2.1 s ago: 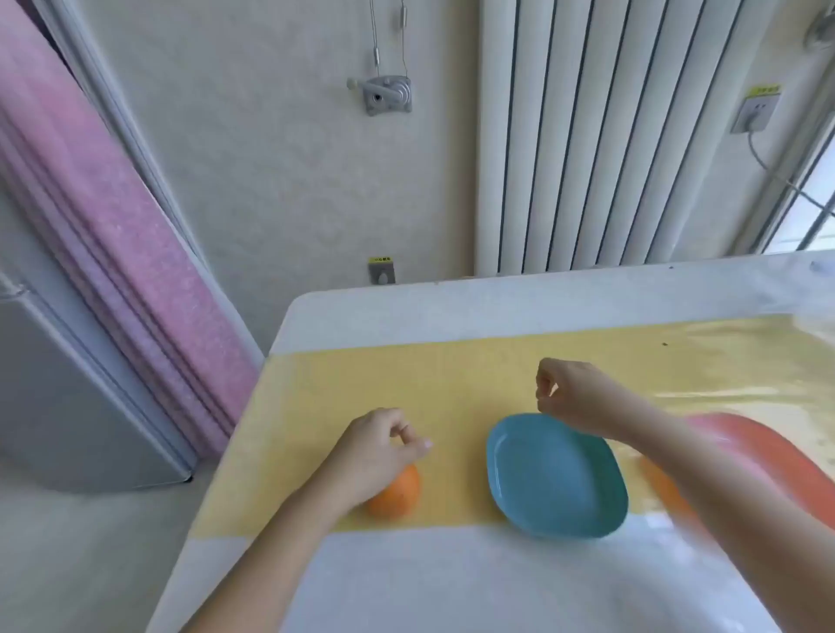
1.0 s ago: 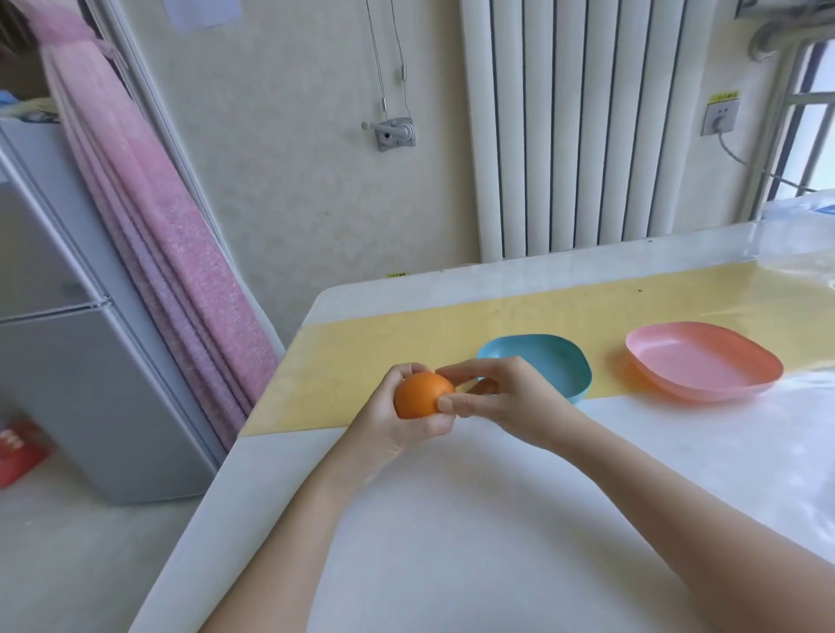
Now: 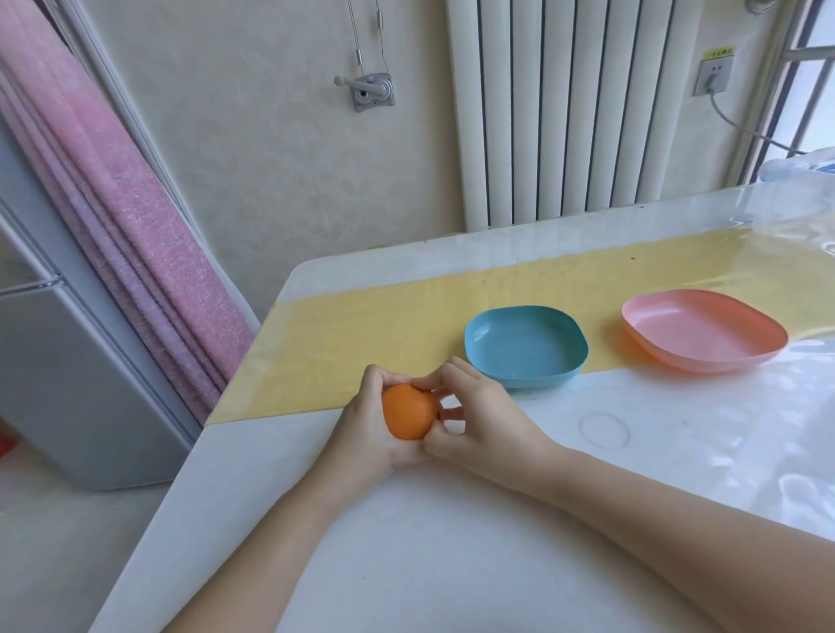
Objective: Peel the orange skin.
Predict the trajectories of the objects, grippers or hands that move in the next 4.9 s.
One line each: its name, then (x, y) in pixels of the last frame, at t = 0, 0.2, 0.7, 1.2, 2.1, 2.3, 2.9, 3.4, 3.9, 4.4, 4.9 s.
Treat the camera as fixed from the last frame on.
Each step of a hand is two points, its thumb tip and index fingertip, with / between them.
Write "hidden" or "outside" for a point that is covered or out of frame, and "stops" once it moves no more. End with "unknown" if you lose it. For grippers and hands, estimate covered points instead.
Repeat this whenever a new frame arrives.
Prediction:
orange: (410, 411) (410, 413) (407, 412) (402, 409) (408, 418) (409, 419) (403, 415) (407, 416) (402, 414) (383, 405) (401, 426)
left hand: (453, 450)/(412, 386) (452, 453)/(410, 387) (446, 440)/(408, 382) (436, 432)/(409, 383) (438, 452)/(416, 394) (440, 451)/(415, 394) (439, 437)/(406, 390) (443, 448)/(409, 396) (441, 442)/(407, 388) (415, 424)/(397, 380) (411, 394)/(418, 417)
right hand: (430, 427)/(411, 390) (427, 421)/(411, 388) (440, 406)/(412, 387) (435, 386)/(422, 387) (424, 420)/(416, 402) (428, 415)/(414, 400) (419, 417)/(408, 394) (417, 422)/(412, 398) (421, 417)/(412, 399) (414, 410)/(410, 395) (390, 449)/(422, 414)

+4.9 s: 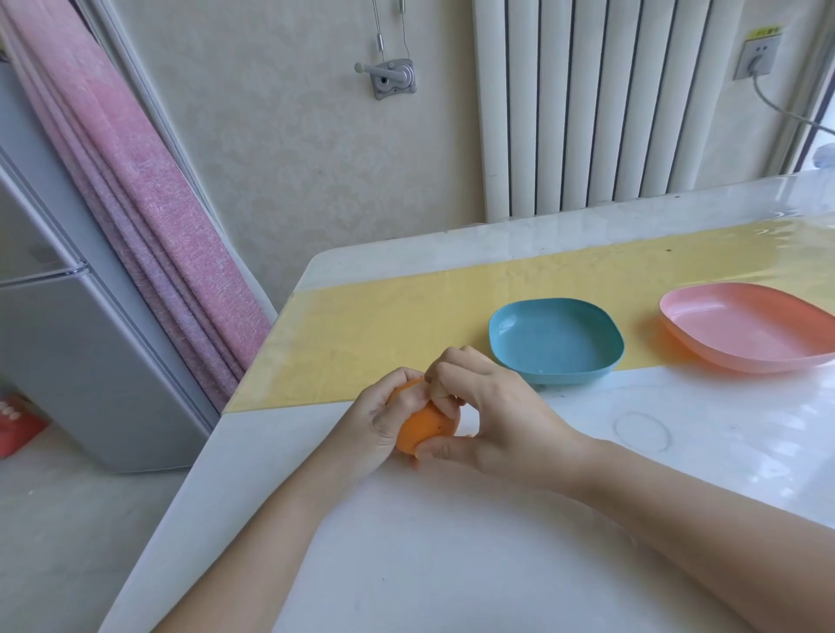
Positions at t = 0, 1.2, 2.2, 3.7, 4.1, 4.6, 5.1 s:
orange: (425, 420) (416, 401) (420, 398) (433, 410) (431, 407) (439, 413) (434, 406)
left hand: (437, 387)/(442, 411) (415, 358)/(444, 388) (401, 352)/(441, 368) (479, 437)/(440, 374) (479, 434)/(439, 363) (481, 441)/(446, 372) (479, 429)/(435, 357)
right hand: (414, 444)/(449, 408) (415, 414)/(441, 389) (406, 432)/(446, 388) (452, 394)/(453, 389) (448, 387)/(445, 387) (454, 399)/(460, 392) (452, 386)/(454, 384)

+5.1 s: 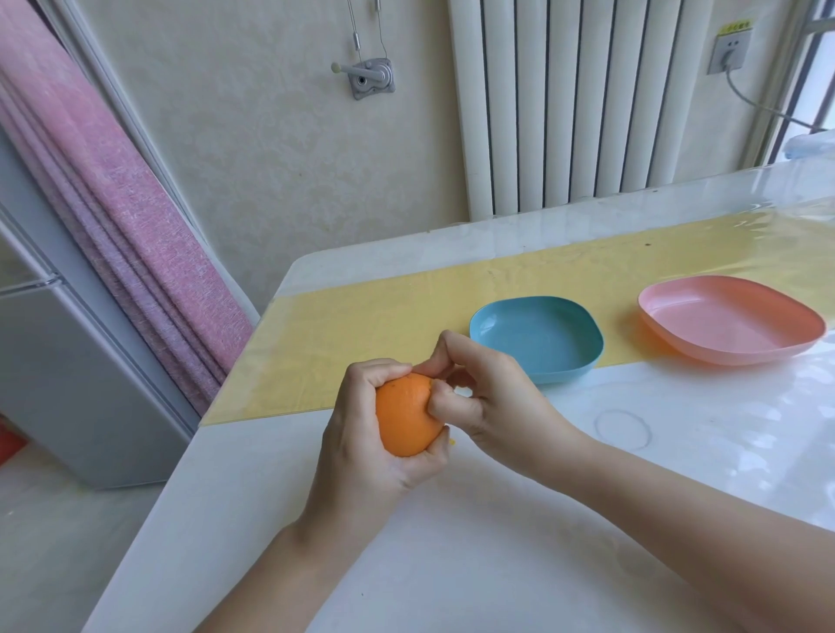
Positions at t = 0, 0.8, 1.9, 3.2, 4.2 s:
orange: (408, 414) (427, 414) (421, 424) (422, 419) (415, 419)
left hand: (455, 435)/(409, 363) (455, 447)/(454, 394) (454, 458)/(456, 384) (453, 452)/(448, 390) (449, 446)/(433, 390)
right hand: (427, 392)/(428, 390) (427, 405)/(430, 384) (422, 429)/(423, 393) (435, 404)/(426, 406) (438, 402)/(437, 402)

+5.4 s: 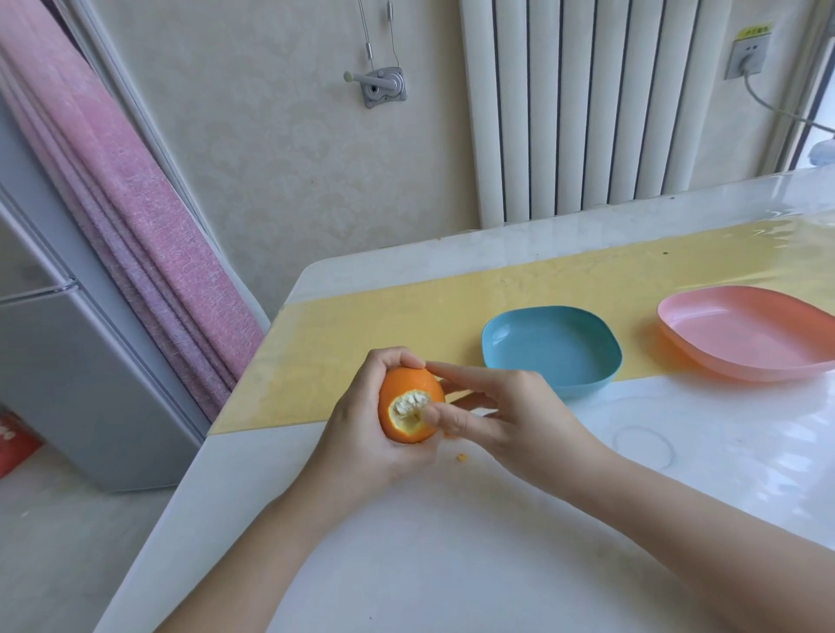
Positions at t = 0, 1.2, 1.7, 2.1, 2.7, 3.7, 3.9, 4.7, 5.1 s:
orange: (411, 405) (426, 422) (427, 424) (404, 407) (407, 408) (386, 379) (389, 385) (397, 397) (397, 396)
left hand: (450, 434)/(425, 367) (461, 458)/(442, 380) (467, 455)/(441, 388) (448, 430)/(409, 372) (445, 428)/(405, 370) (416, 391)/(390, 345) (388, 377)/(400, 361) (447, 433)/(412, 371) (447, 424)/(407, 367)
right hand: (420, 412)/(411, 366) (456, 411)/(481, 432) (452, 417)/(463, 431) (428, 401)/(434, 412) (428, 398)/(421, 425) (447, 405)/(439, 420) (454, 398)/(435, 411) (416, 392)/(409, 392) (424, 378)/(395, 372)

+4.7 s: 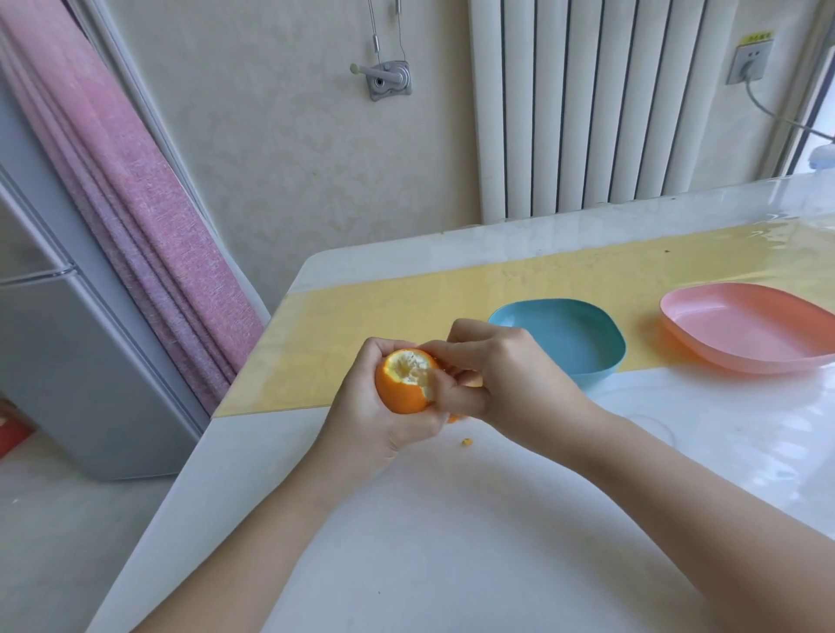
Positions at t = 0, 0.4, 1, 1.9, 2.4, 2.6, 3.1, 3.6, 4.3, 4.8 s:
orange: (407, 380) (407, 379) (418, 388) (394, 365) (402, 374) (402, 376) (407, 375) (407, 377) (389, 359) (410, 378)
left hand: (455, 416)/(421, 356) (456, 407)/(418, 351) (456, 423)/(425, 355) (412, 377)/(409, 327) (449, 420)/(414, 345) (447, 415)/(412, 352) (457, 411)/(412, 352) (447, 417)/(414, 353) (439, 383)/(396, 327) (447, 414)/(413, 349)
right hand: (427, 375)/(419, 375) (435, 361)/(407, 355) (450, 370)/(415, 365) (445, 355)/(433, 369) (419, 375)/(402, 347) (418, 376)/(405, 361) (436, 363)/(426, 376) (438, 356)/(420, 369) (442, 352)/(429, 345) (432, 382)/(423, 382)

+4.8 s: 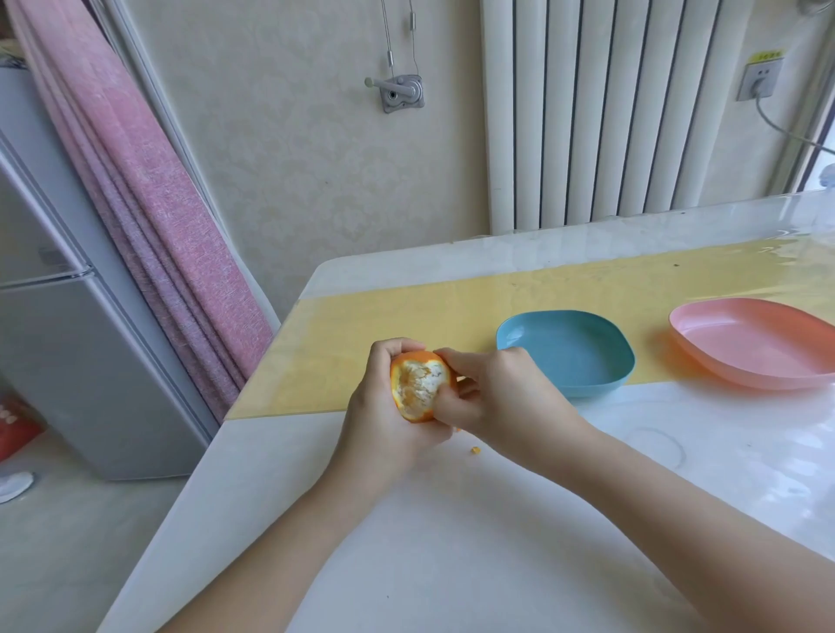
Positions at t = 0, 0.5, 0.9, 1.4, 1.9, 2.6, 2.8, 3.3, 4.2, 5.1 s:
orange: (421, 385) (421, 387) (426, 393) (422, 415) (413, 388) (422, 397) (424, 399) (424, 400) (402, 410) (416, 390)
oval orange peel piece: hidden hidden hidden (462, 399) (477, 443) stops
large orange peel piece: hidden hidden hidden hidden hidden hidden hidden (454, 380) (474, 386) hidden
left hand: (457, 422)/(425, 356) (451, 423)/(424, 359) (460, 426)/(433, 365) (438, 472)/(452, 394) (411, 418)/(430, 364) (460, 440)/(434, 369) (463, 439)/(437, 371) (464, 435)/(437, 372) (417, 460)/(436, 383) (458, 428)/(429, 361)
right hand: (443, 389)/(434, 389) (452, 378)/(432, 380) (468, 380)/(468, 396) (476, 382)/(450, 394) (438, 368)/(426, 355) (444, 398)/(458, 398) (449, 400)/(463, 400) (451, 392)/(459, 401) (471, 382)/(450, 392) (441, 393)/(433, 390)

